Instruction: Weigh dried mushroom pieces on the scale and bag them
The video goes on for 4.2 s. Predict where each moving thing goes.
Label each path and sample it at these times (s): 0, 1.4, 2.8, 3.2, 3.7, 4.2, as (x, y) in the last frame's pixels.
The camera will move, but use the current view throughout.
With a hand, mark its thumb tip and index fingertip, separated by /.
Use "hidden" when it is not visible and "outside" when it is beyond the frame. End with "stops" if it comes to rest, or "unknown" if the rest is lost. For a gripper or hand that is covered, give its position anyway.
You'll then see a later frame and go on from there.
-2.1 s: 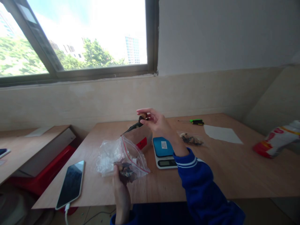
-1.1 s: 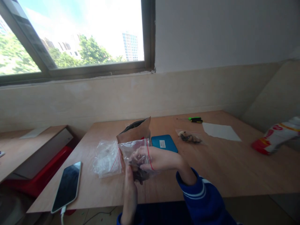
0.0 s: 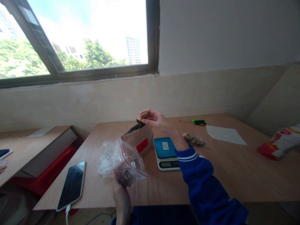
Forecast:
clear zip bag with red seal: (129, 164) (136, 162) (129, 162) (124, 163) (130, 163) (132, 165)
round brown dried mushroom piece: hidden hidden (135, 159) (140, 118) hidden hidden
left hand: (114, 168)/(123, 164) (118, 168)/(128, 161) (114, 167)/(119, 155) (105, 170)/(113, 158) (110, 169)/(117, 157) (120, 168)/(124, 158)
right hand: (142, 121)/(140, 115) (143, 145)/(139, 147) (137, 164)/(134, 160) (145, 119)/(140, 117) (141, 143)/(135, 145) (131, 173)/(124, 169)

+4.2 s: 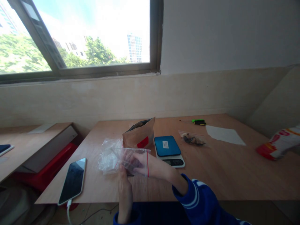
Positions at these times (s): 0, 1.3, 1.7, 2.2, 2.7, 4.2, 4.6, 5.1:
clear zip bag with red seal: (133, 162) (133, 165) (129, 164) (113, 157) stops
clear zip bag with red seal: (193, 139) (193, 139) (193, 139) (189, 140) (197, 141) (173, 172) (168, 159) (183, 164)
left hand: (121, 164)/(125, 156) (117, 166)/(118, 161) (120, 178)/(115, 161) (99, 171)/(92, 164) (100, 167)/(99, 163) (174, 178)/(169, 185) (169, 174)/(166, 184) (157, 168)/(162, 171)
right hand: (132, 170)/(125, 166) (140, 174)/(140, 161) (141, 174)/(143, 161) (189, 145)/(189, 139) (197, 144)/(198, 142) (170, 170)/(170, 174) (170, 163)/(169, 168) (192, 156)/(190, 160)

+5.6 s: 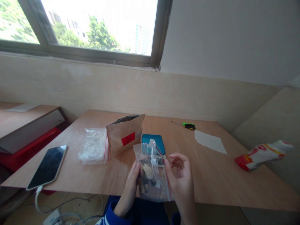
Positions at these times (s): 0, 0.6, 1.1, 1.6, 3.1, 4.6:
clear zip bag with red seal: (152, 174) (136, 165) (126, 162) (123, 161) stops
tan and dark dried mushroom clump: (150, 171) (142, 159) (134, 127) (127, 116) (127, 116) (120, 118)
left hand: (139, 163)/(142, 161) (125, 159)/(130, 157) (118, 158)/(125, 157) (115, 158)/(121, 155) stops
right hand: (165, 161)/(169, 159) (146, 163)/(141, 155) (141, 125)/(137, 121) (134, 114)/(127, 114) (143, 117)/(134, 116) (136, 114)/(127, 111)

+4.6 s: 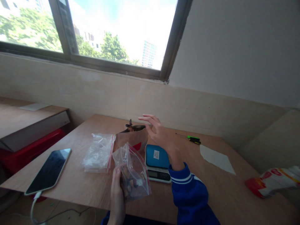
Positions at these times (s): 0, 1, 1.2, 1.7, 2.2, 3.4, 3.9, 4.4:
dark dried mushroom cap: hidden hidden hidden hidden hidden hidden (129, 170) (136, 145)
right hand: (146, 125)/(138, 121) (142, 129)/(136, 126) (143, 125)/(138, 128) (141, 128)/(138, 126) (143, 125)/(134, 130) (136, 167)/(132, 169) (124, 180)/(121, 173) (139, 149)/(137, 138)

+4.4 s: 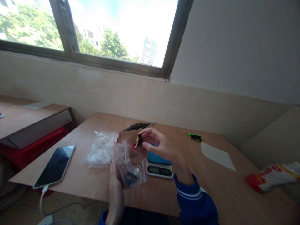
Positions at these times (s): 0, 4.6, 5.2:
right hand: (142, 145)/(139, 134) (148, 122)/(140, 126) (140, 145)/(134, 149)

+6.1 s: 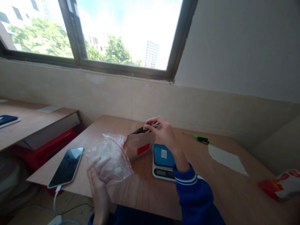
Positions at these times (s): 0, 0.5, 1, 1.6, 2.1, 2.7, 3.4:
clear zip bag with red seal: (112, 162) (111, 162) (111, 151) stops
brown paper pouch with red label: (140, 144) (140, 144) (140, 145) (141, 144) (140, 143) (143, 134) (147, 135)
right hand: (147, 125)/(147, 123) (153, 128)/(150, 128) (154, 128)/(150, 131) (151, 128)/(146, 129) (150, 126)/(146, 128) (155, 119)/(151, 119) (192, 168)/(183, 166)

